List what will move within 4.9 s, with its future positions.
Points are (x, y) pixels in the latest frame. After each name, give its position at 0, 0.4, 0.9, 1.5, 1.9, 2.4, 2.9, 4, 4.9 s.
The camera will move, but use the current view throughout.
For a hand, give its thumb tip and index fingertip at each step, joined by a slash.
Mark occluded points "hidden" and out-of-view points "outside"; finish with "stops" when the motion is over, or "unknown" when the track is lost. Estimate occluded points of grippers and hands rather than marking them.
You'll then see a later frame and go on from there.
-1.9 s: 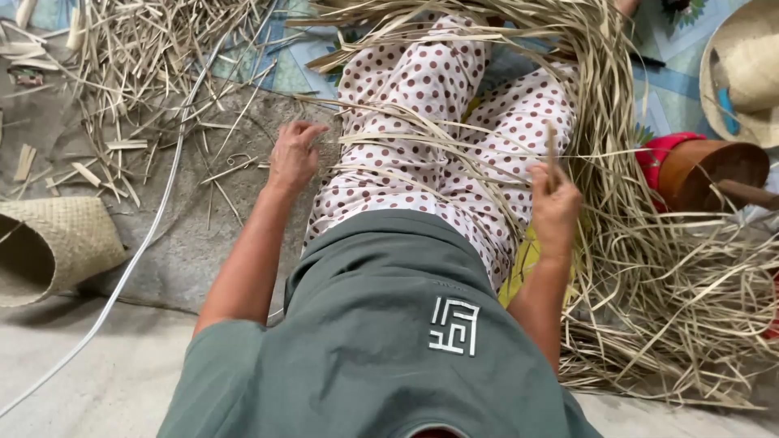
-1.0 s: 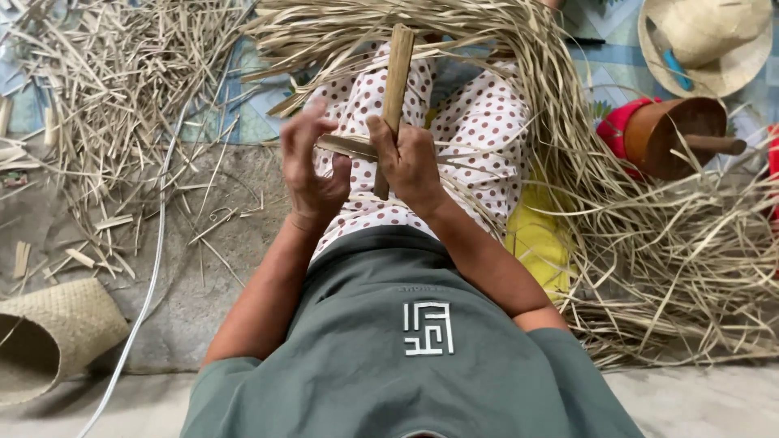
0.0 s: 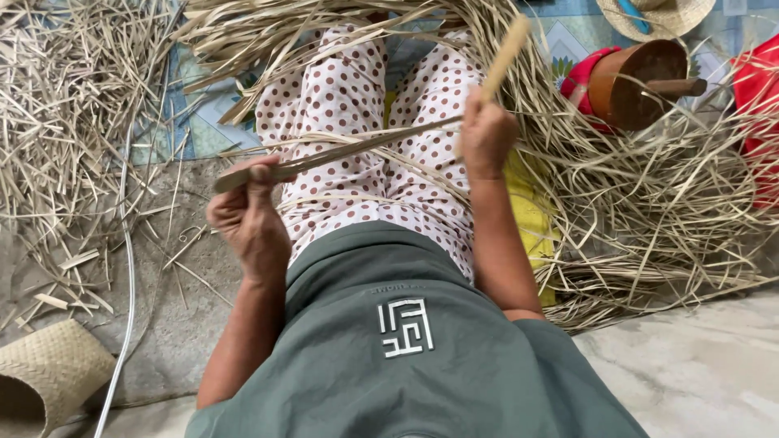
flat bamboo scraper stick: (491, 85) (568, 160) (317, 113) (346, 189) (353, 172) (343, 196) (256, 96) (181, 45) (356, 180)
small bundle of dried leaf strips: (408, 164) (408, 164) (408, 164) (222, 216) (205, 234) (198, 233) (207, 233) (197, 194) (238, 191)
long dried leaf strip: (377, 142) (337, 190) hidden hidden hidden hidden hidden hidden hidden
left hand: (256, 168)/(271, 164) (148, 188)/(157, 184) (223, 212)/(255, 217) (201, 158)/(212, 150) (185, 152)/(208, 156) (198, 150)/(217, 162) (274, 134)/(290, 163) (306, 141)/(324, 148) (136, 117)/(169, 144)
right hand: (470, 88)/(463, 118) (554, 160)/(549, 182) (325, 128)/(324, 119) (337, 198)/(333, 187) (329, 178)/(325, 176) (322, 195)/(322, 184) (246, 138)/(240, 123) (157, 98)/(129, 48) (376, 183)/(363, 175)

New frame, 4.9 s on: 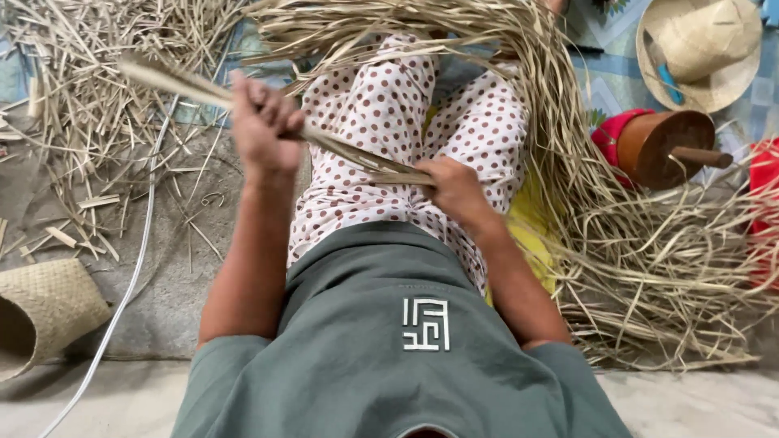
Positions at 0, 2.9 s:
small bundle of dried leaf strips: (359, 156) (421, 194)
left hand: (229, 74)/(254, 106) (334, 126)/(349, 141)

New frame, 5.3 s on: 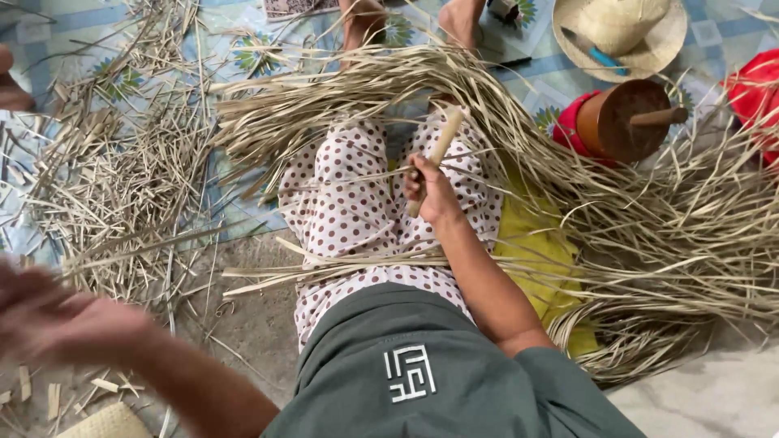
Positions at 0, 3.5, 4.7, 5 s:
flat bamboo scraper stick: (435, 161) (368, 188) (541, 146) (402, 158)
long dried leaf strip: (170, 241) (292, 196) (272, 190) (344, 183)
left hand: (39, 303)/(73, 244) (202, 161)/(216, 164) outside/(3, 290) (320, 179)/(331, 168)
right hand: (416, 158)/(412, 165) (379, 197)/(386, 182) (538, 124)/(531, 128) (373, 160)/(357, 171)

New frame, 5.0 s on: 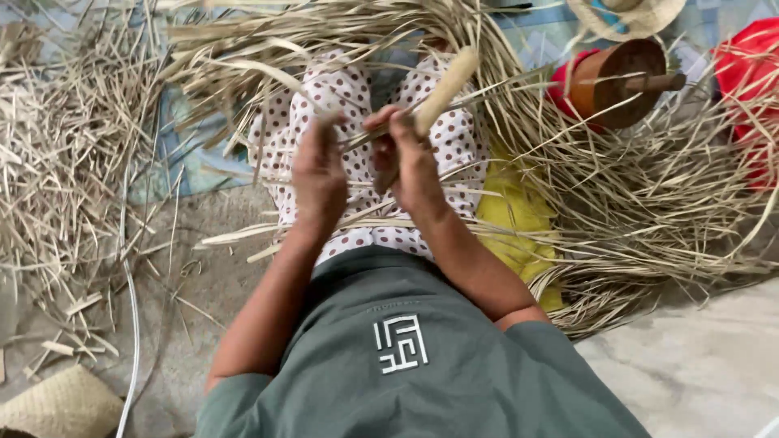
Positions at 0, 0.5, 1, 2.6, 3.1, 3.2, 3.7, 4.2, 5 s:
flat bamboo scraper stick: (428, 114) (680, 152) hidden hidden hidden hidden (391, 141) (403, 157) (348, 195)
small bundle of dried leaf strips: (377, 223) (377, 223) (377, 223) (377, 223) (377, 223) (377, 223) (377, 223) (377, 223) (339, 205)
long dried leaf strip: (359, 139) (365, 143) hidden (451, 93) (465, 124) (344, 127) (292, 111) (307, 134) (312, 125)
left hand: (331, 132)/(345, 120) (46, 168)/(28, 167) (4, 4)/(39, 22) (322, 165)/(333, 174) (287, 170)/(286, 179) (279, 179)/(276, 186) (230, 222)/(227, 221) (218, 233)/(214, 224) (250, 232)/(248, 229)
right hand: (396, 115)/(375, 126) (681, 128)/(679, 127) outside (610, 12)/outside unknown

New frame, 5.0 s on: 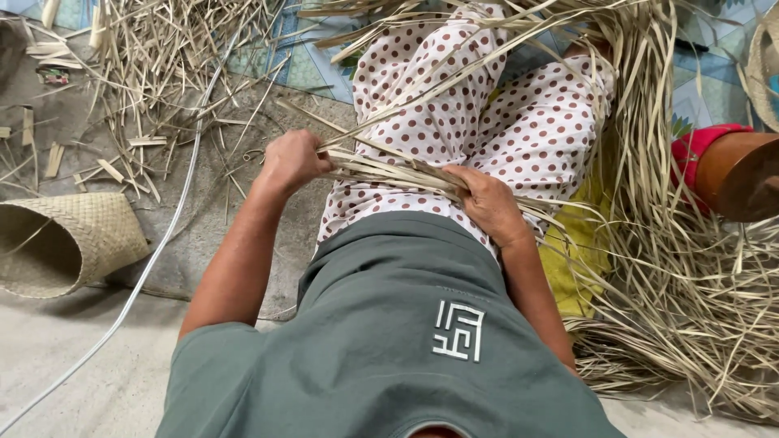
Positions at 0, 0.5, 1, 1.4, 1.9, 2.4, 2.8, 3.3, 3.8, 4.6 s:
flat bamboo scraper stick: (443, 176) (443, 177) (427, 187) (506, 130) (507, 126) (508, 123) (508, 121) (485, 127) (490, 152) (531, 152)
small bundle of dried leaf strips: (411, 176) (409, 179) (400, 180) (452, 199) stops
long dried leaf strip: (432, 88) (429, 92) (398, 79) (425, 35) (603, 167) (548, 76) (544, 39) (548, 84) (542, 87) (534, 93)
left hand: (324, 166)/(322, 161) (340, 173)/(334, 167) (270, 160)/(266, 152) (370, 106)/(390, 116) (366, 127)/(375, 128) (438, 106)/(440, 120) (485, 93)/(486, 111) (484, 131)/(479, 151) (466, 143)/(460, 162) (438, 145)/(430, 162)
right hand: (459, 191)/(444, 170) (459, 194)/(445, 171) (434, 189)/(412, 172) (480, 142)/(456, 129) outside outside (520, 137)/(511, 136) (490, 138)/(479, 162) (498, 139)/(491, 168) (541, 131)/(527, 157)

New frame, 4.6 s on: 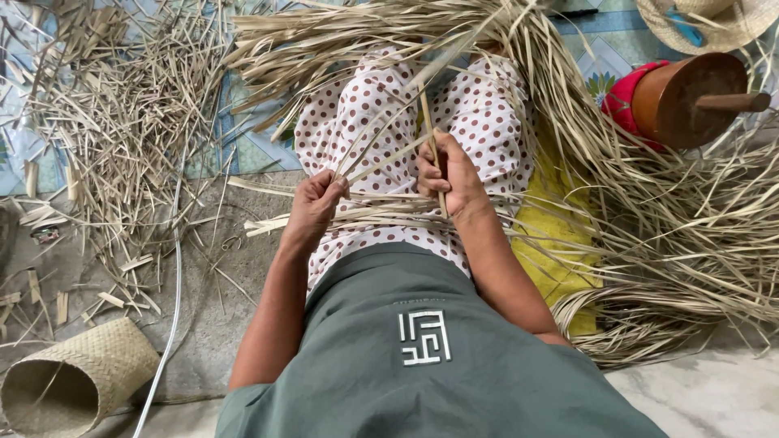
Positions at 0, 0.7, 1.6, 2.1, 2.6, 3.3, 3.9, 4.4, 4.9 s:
flat bamboo scraper stick: (433, 152) (401, 195) (466, 134) (376, 124) (353, 130) (380, 156) (395, 121) (386, 126) (367, 147)
long dried leaf strip: (408, 103) (396, 116) (378, 137) (371, 112) (389, 123) (376, 152) (410, 117) (399, 133) (391, 148)
left hand: (345, 178)/(345, 195) (362, 169)/(360, 182) (281, 149)/(283, 160) (343, 141)/(349, 135) (341, 129)/(345, 131) (275, 100)/(278, 108) (288, 127)/(334, 124) (329, 143)/(351, 148) (317, 108)/(327, 119)
right hand: (433, 131)/(432, 157) (386, 152)/(391, 175) (470, 114)/(464, 134) (380, 104)/(373, 126) (348, 134)/(349, 153) (381, 159)/(377, 183) (398, 117)/(392, 144) (378, 137)/(375, 155) (367, 156)/(360, 170)

